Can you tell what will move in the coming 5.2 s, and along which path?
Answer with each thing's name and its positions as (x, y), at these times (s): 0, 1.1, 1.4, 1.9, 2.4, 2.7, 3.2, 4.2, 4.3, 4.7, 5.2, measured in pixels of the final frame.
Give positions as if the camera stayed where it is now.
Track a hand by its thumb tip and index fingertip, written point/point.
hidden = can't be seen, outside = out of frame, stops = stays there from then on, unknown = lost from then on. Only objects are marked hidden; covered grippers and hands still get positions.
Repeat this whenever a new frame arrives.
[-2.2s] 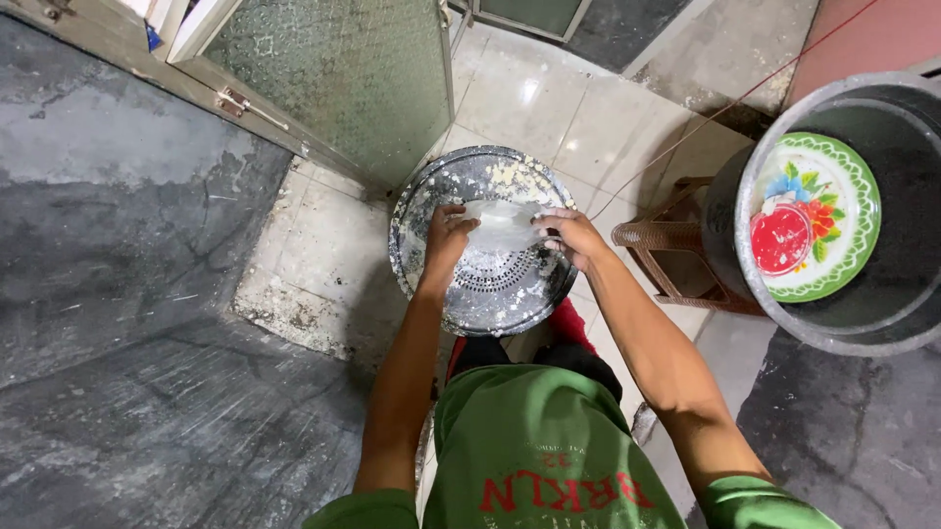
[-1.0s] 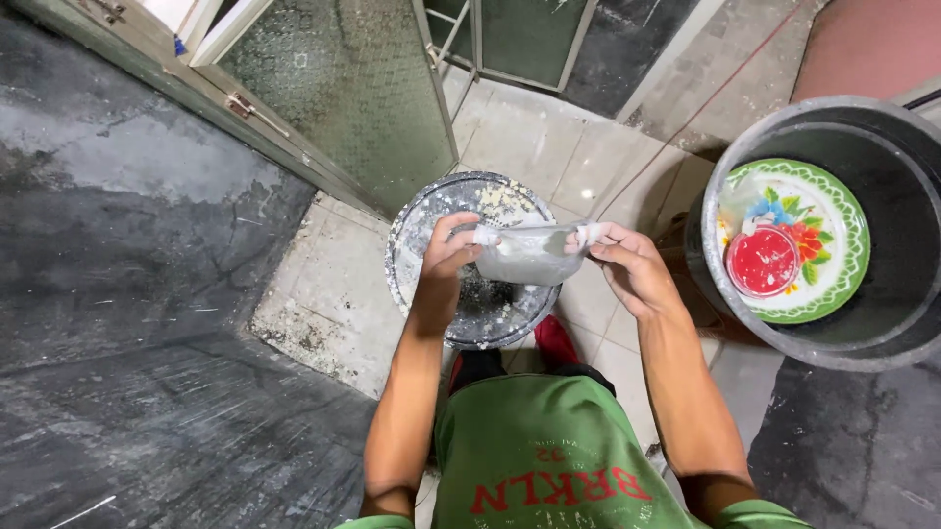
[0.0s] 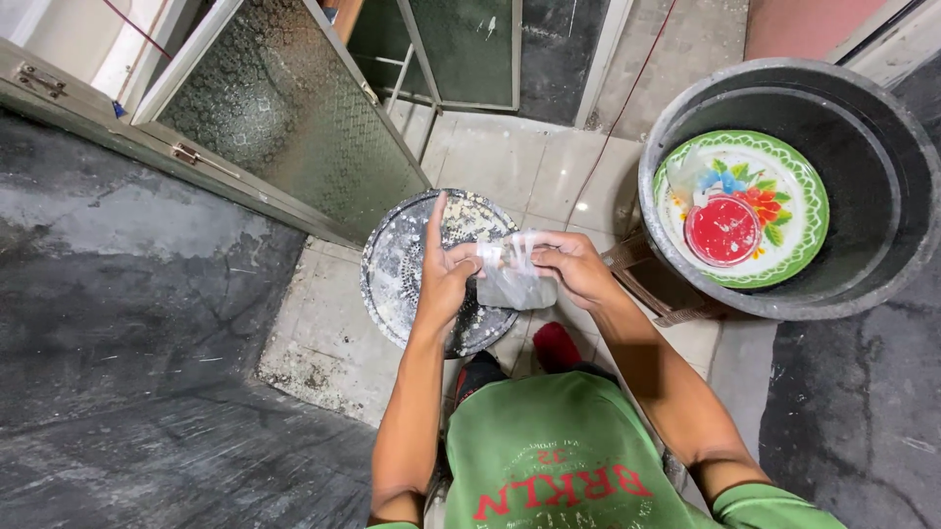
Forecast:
clear plastic bag of white powder: (515, 276) (456, 262) stops
left hand: (478, 262)/(443, 199) (470, 268)/(473, 274) (471, 266)/(476, 273) (458, 267)/(464, 269) (425, 273)/(426, 249) (451, 262)/(464, 249) (459, 254)/(461, 236) (461, 279)/(463, 284) stops
right hand: (536, 256)/(521, 240) (469, 270)/(474, 266) (478, 278)/(466, 268) (461, 280)/(457, 260) (473, 266)/(469, 264) (476, 265)/(472, 262) (468, 279)/(463, 277) (460, 259)/(474, 267) (459, 261)/(472, 268) (461, 267)/(457, 266) (467, 269)/(462, 264)

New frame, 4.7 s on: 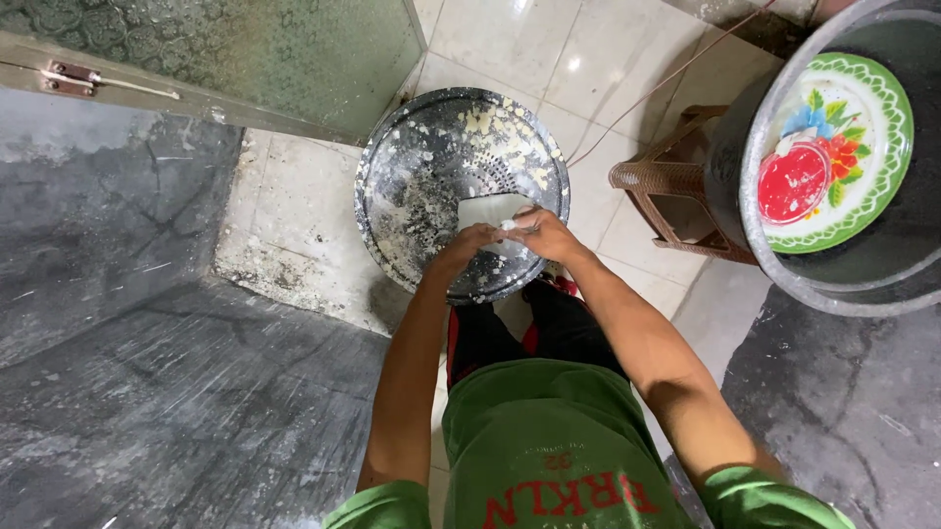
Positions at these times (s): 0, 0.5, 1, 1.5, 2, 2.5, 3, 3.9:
left hand: (499, 232)/(501, 239) (499, 240)/(498, 238) (499, 233)/(489, 226) (499, 224)/(500, 225) (504, 227)/(500, 229) (496, 221)/(494, 221) (486, 223)/(478, 222) (479, 205)/(475, 208)

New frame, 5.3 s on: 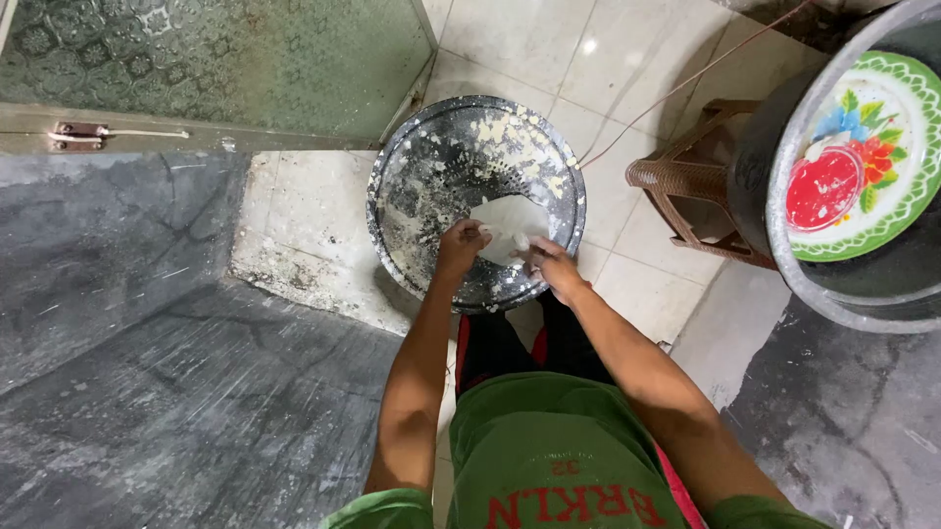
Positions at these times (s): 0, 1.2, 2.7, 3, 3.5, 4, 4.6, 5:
clear plastic bag of white powder: (509, 226) (509, 226) (507, 244) (495, 251) (521, 241) (531, 233) (494, 227) (491, 229)
left hand: (489, 235)/(484, 227) (480, 238)/(478, 232) (481, 234)/(483, 244) (472, 253)/(472, 267) (514, 271)/(512, 284) (523, 283)/(527, 281) (487, 249)/(487, 254) (467, 237)/(462, 228)
right hand: (525, 254)/(517, 242) (517, 248)/(512, 235) (528, 268)/(529, 248) (528, 256)/(528, 247) (558, 222)/(571, 196) (568, 202)/(574, 181) (525, 243)/(516, 231) (518, 258)/(518, 244)

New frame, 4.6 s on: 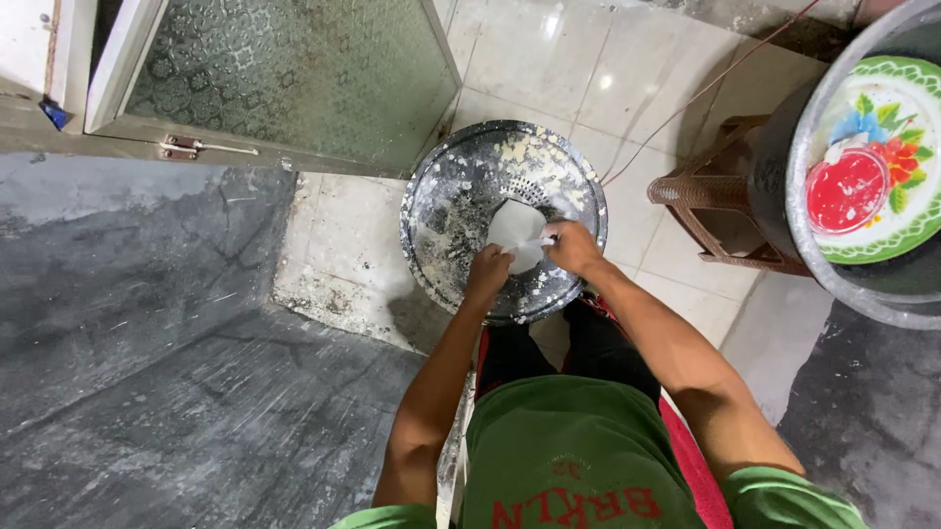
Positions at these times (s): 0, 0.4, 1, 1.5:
left hand: (511, 256)/(512, 261) (492, 247)/(488, 240) (511, 223)/(513, 209) (668, 243)/(670, 225)
right hand: (547, 249)/(539, 238) (542, 261)/(541, 249) (605, 243)/(614, 215) (805, 274)/(843, 236)

